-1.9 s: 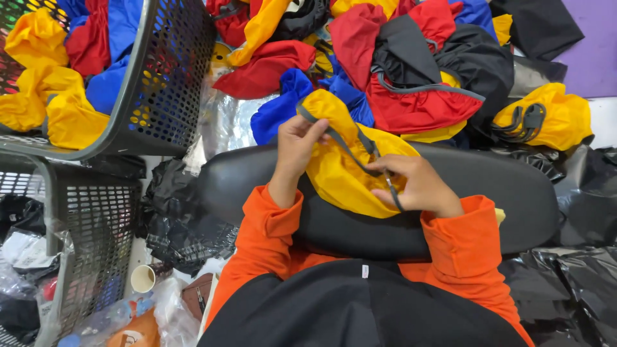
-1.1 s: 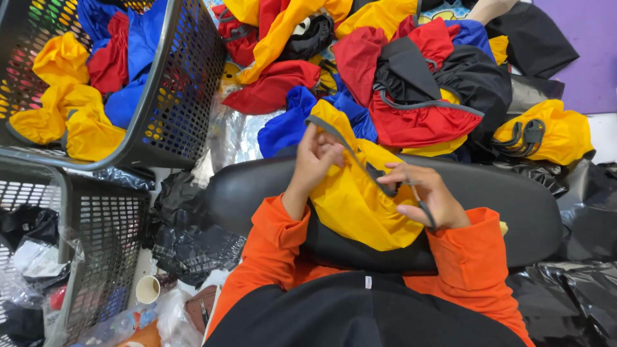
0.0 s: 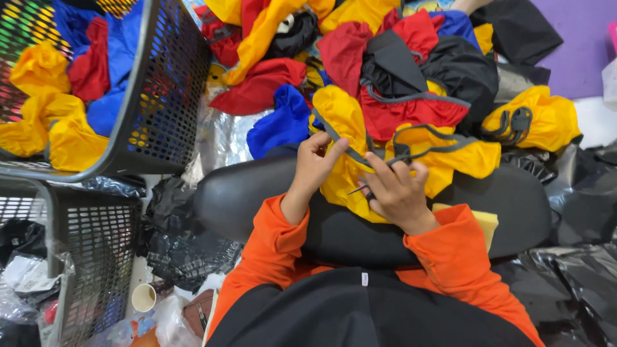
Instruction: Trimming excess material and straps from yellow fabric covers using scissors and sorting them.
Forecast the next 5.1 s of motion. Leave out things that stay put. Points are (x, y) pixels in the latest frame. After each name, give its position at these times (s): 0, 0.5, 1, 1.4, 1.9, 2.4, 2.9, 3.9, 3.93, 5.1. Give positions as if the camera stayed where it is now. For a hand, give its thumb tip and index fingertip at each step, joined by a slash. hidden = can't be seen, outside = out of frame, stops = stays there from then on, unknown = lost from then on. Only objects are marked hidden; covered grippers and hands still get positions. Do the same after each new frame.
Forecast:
yellow fabric cover with gray trim: (371, 154) (366, 144) (367, 144) (381, 148) (388, 155) (379, 151) stops
black-handled scissors: (366, 189) (399, 212) (388, 185) (424, 199) (400, 213) (404, 189) (394, 181) (384, 183) (384, 183) (380, 177)
left hand: (353, 139)/(331, 161) (333, 147)/(337, 122) (343, 156)/(350, 136) (339, 145)/(327, 149) (384, 182)/(378, 192) (361, 169)/(364, 164) (357, 174)/(363, 156) (362, 170)/(359, 156) stops
right hand: (366, 178)/(365, 166) (374, 205)/(386, 178) (377, 179)/(376, 165) (416, 171)/(417, 175) (397, 196)/(395, 189) (380, 171)/(390, 164) (378, 167)/(379, 159) (369, 182)/(391, 174) (368, 182)/(391, 174) (372, 177)/(389, 173)

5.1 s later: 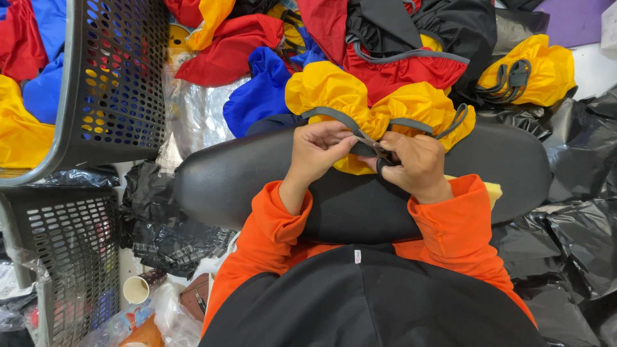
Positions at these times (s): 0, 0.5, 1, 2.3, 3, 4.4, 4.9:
yellow fabric cover with gray trim: (374, 116) (373, 115) (373, 114) (374, 109) (373, 106) (361, 110) (357, 103)
black-handled scissors: (377, 150) (376, 148) (376, 146) (387, 145) (383, 149) (405, 148) (448, 167)
left hand: (354, 142)/(350, 124) (353, 140)/(349, 123) (352, 139)/(347, 123) (341, 134)/(338, 103) (339, 133)/(338, 100) (336, 123)/(290, 79) (323, 121)/(278, 89)
right hand: (368, 150)/(387, 145) (366, 148)/(385, 144) (379, 141)/(383, 143) (372, 144)/(377, 119) (375, 131)/(377, 124) (386, 131)/(392, 125) (431, 137)/(441, 152)

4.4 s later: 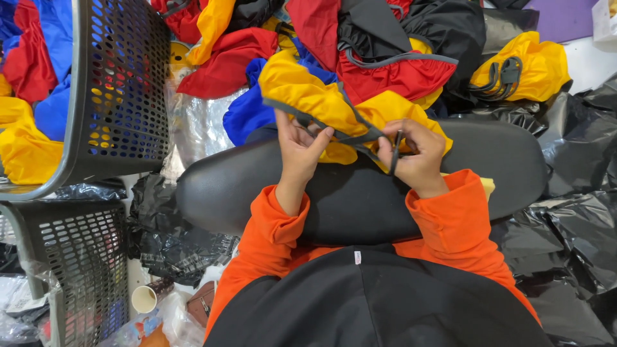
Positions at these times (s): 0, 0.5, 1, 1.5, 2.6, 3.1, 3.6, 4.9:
yellow fabric cover with gray trim: (352, 116) (347, 109) (353, 106) (350, 102) (367, 113) (358, 111) stops
black-handled scissors: (396, 151) (439, 168) (455, 119) (433, 127) (460, 111) (375, 152) (368, 149) (397, 148)
left hand: (328, 129)/(281, 89) (315, 128)/(270, 98) (323, 117)/(286, 99) (379, 164)/(373, 146) (342, 137)/(344, 131) (349, 144)/(344, 115) (348, 144)/(341, 113) (344, 140)/(335, 110)
right hand: (377, 135)/(382, 130) (420, 140)/(431, 154) (436, 107)/(450, 116) (410, 117)/(426, 122) (443, 103)/(453, 106) (358, 157)/(376, 143) (362, 151)/(372, 140) (373, 138)/(392, 128)

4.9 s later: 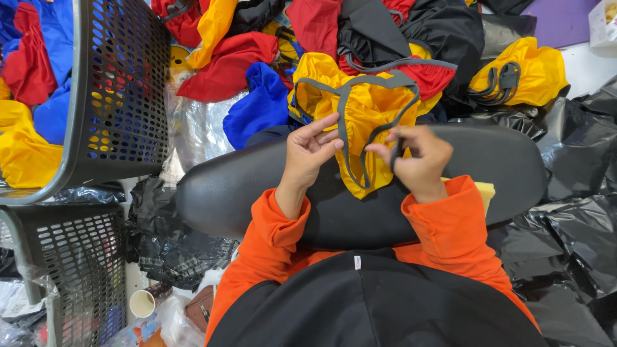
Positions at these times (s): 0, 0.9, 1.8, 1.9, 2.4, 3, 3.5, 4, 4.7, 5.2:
yellow fabric cover with gray trim: (355, 114) (363, 117) (363, 118) (360, 113) (359, 119) (375, 164) (364, 154) (396, 115) (371, 100) (363, 97)
black-handled scissors: (396, 152) (391, 147) (399, 151) (402, 150) (399, 144) (451, 203) (457, 193) (455, 164) (414, 178) (404, 143)
left hand: (344, 144)/(334, 114) (365, 159)/(368, 141) (365, 152)/(370, 125) (369, 153)/(370, 122) (344, 143)/(359, 132) (339, 198)/(316, 163) (328, 189)/(261, 135) (349, 113)/(305, 89) (340, 119)/(348, 135) (340, 140)/(326, 98)
right hand: (372, 142)/(392, 132) (376, 157)/(403, 131) (382, 160)/(401, 142) (378, 157)/(398, 140) (376, 144)/(393, 135) (417, 207)/(438, 200) (420, 208)/(438, 186) (418, 173)/(442, 148) (394, 164)/(399, 156) (384, 126)/(396, 121)

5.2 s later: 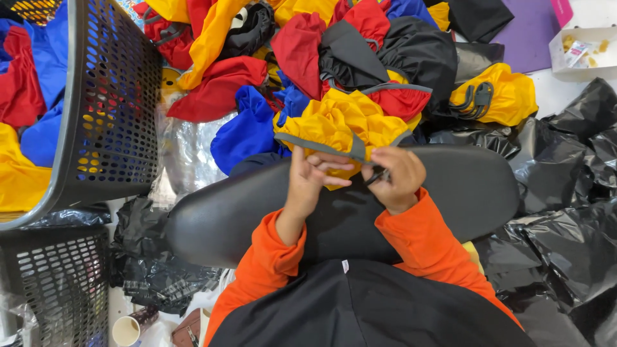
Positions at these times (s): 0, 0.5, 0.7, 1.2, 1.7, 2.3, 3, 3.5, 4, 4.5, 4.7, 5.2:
black-handled scissors: (378, 174) (388, 164) (386, 160) (391, 158) (380, 169) (338, 187) (372, 181) (376, 177) (360, 167) (318, 174) (355, 177) (359, 166)
left hand: (319, 170)/(306, 129) (335, 167)/(307, 134) (345, 173)/(324, 138) (329, 169)/(319, 139) (335, 170)/(317, 138) (341, 162)/(322, 139) (340, 174)/(324, 146) (335, 166)/(321, 150) (333, 167)/(316, 154) (335, 167)/(319, 150) (330, 163)/(314, 149) (329, 159)/(313, 145)
right hand: (359, 158)/(370, 154) (355, 160)/(364, 155) (360, 160)/(366, 146) (373, 186)/(367, 151) (371, 198)/(356, 166) (318, 205)/(311, 191) (367, 206)/(370, 183) (362, 202)/(372, 171) (352, 177)/(370, 162) (306, 199)/(307, 149) (336, 197)/(347, 174) (355, 185)/(369, 162)

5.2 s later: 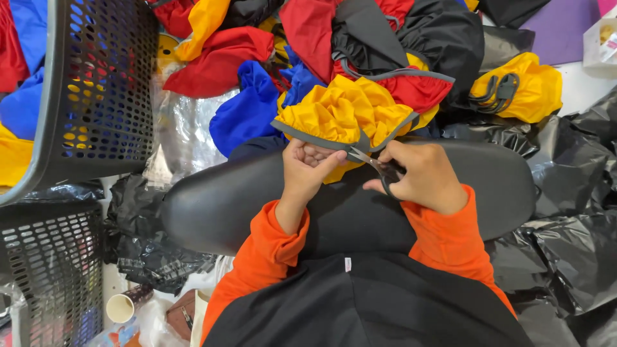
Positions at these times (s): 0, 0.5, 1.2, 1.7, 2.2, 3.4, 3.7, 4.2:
black-handled scissors: (374, 164) (370, 161) (333, 148) (382, 150) (387, 171) (386, 159) stops
left hand: (342, 154)/(326, 138) (339, 151)/(321, 137) (333, 157)/(316, 129) (345, 159)/(324, 127) (340, 158)/(324, 132) (338, 156)/(316, 124) stops
right hand: (368, 184)/(386, 161) (365, 171)/(380, 160) (329, 166)/(344, 148) (368, 170)/(380, 144) (385, 203)/(390, 171) (375, 184)/(379, 150) (375, 184)/(386, 156) (374, 179)/(383, 154)

